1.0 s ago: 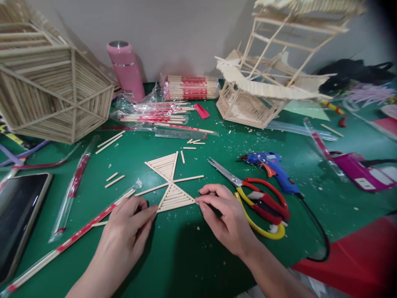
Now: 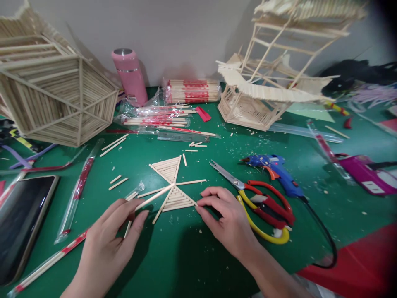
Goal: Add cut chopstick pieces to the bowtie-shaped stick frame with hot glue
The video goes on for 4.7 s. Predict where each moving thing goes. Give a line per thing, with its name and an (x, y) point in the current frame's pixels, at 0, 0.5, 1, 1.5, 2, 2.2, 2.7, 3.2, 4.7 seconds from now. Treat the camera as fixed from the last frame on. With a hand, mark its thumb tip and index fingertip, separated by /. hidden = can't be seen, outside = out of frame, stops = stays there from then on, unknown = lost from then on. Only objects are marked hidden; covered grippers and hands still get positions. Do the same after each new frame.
long wooden chopstick: (135, 209) (155, 217) (162, 216) (162, 217) (162, 217) (160, 217) (138, 212) (143, 220) (143, 218)
left hand: (144, 216)/(146, 205) (165, 212)/(172, 201) (165, 212)/(175, 204) (167, 212)/(177, 203) (167, 211)/(176, 203) (164, 211)/(171, 198) (141, 216)/(146, 206) (159, 218)/(162, 207) (155, 217)/(159, 206)
right hand: (201, 205)/(198, 205) (199, 205)/(191, 199) (195, 201)/(188, 201) (196, 201)/(189, 201) (195, 201)/(189, 201) (195, 201)/(189, 199) (195, 202)/(189, 201) (203, 207)/(196, 199) (199, 203)/(192, 201)

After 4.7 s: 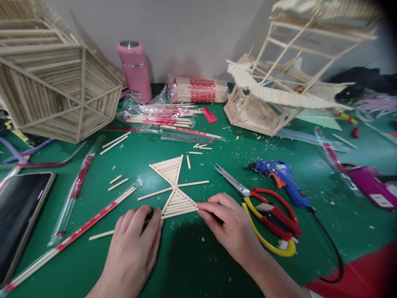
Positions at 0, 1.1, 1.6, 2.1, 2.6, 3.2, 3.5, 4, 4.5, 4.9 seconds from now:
long wooden chopstick: (144, 223) (145, 222) (145, 221) (145, 222) (144, 222) (145, 222) (145, 222) (145, 221) (141, 231) (135, 216)
left hand: (156, 223)/(161, 210) (155, 221)/(162, 213) (155, 222)/(161, 213) (158, 222)/(163, 214) (156, 222)/(163, 215) (156, 222)/(164, 216) (155, 223)/(165, 217) (154, 222)/(165, 217) (142, 237)/(155, 228) (130, 231)/(133, 214)
right hand: (203, 210)/(195, 207) (203, 211)/(197, 205) (203, 210)/(196, 206) (203, 210)/(196, 207) (202, 210)/(196, 206) (202, 210)/(196, 206) (202, 210)/(196, 206) (202, 210)/(196, 207) (221, 209)/(215, 194) (273, 218)/(273, 202)

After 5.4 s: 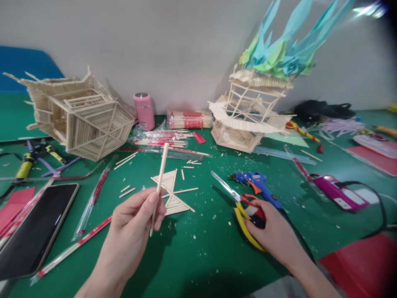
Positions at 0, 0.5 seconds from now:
red and yellow handled scissors: (247, 209) (226, 230)
right hand: (246, 216)/(248, 205) (224, 245)/(221, 210)

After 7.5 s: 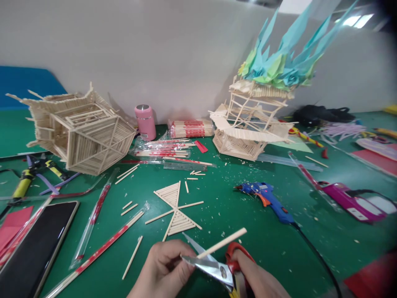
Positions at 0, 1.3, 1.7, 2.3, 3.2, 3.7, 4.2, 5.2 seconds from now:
long wooden chopstick: (189, 262) (191, 266) (191, 265) (167, 228) (179, 286) outside outside (104, 278)
short cut chopstick piece: hidden hidden hidden hidden hidden hidden outside (181, 248)
red and yellow handled scissors: hidden hidden hidden (247, 263) (260, 235) stops
left hand: (197, 259)/(199, 269) (201, 261)/(199, 278) (200, 260)/(196, 274) (171, 227)/(177, 238) (191, 275)/(196, 289) unknown

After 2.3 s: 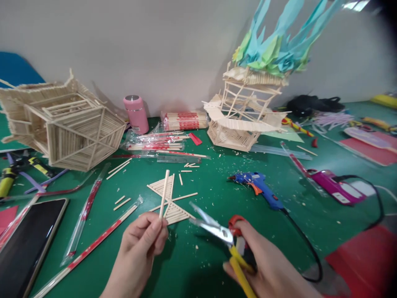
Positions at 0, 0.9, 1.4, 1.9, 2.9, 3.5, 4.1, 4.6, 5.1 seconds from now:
long wooden chopstick: (160, 219) (173, 273) (178, 284) outside (96, 277) (113, 255) stops
short cut chopstick piece: hidden hidden hidden outside (175, 238) (173, 224) (175, 222) stops
red and yellow handled scissors: (238, 248) (251, 221) stops
left hand: (163, 218)/(169, 229) (184, 262)/(189, 275) unknown
right hand: (231, 252)/(231, 236) (203, 261)/(191, 252) (203, 274)/(204, 285) outside (173, 238)/(170, 237) (173, 226)/(170, 230) (179, 224)/(175, 216) (195, 219)/(191, 218) (194, 217)/(191, 219)

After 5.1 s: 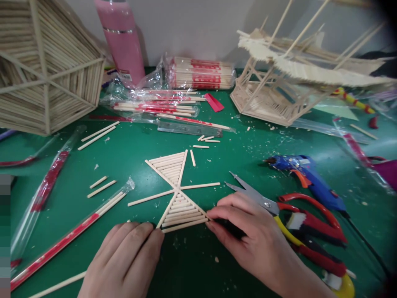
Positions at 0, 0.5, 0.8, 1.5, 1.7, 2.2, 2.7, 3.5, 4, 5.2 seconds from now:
left hand: (154, 252)/(163, 236) (157, 243)/(161, 228) (152, 246)/(164, 233) (158, 244)/(164, 228) (155, 244)/(162, 227) (151, 244)/(159, 226) (151, 239)/(162, 227) (151, 237)/(162, 225) (156, 240)/(161, 228) (155, 239)/(159, 231)

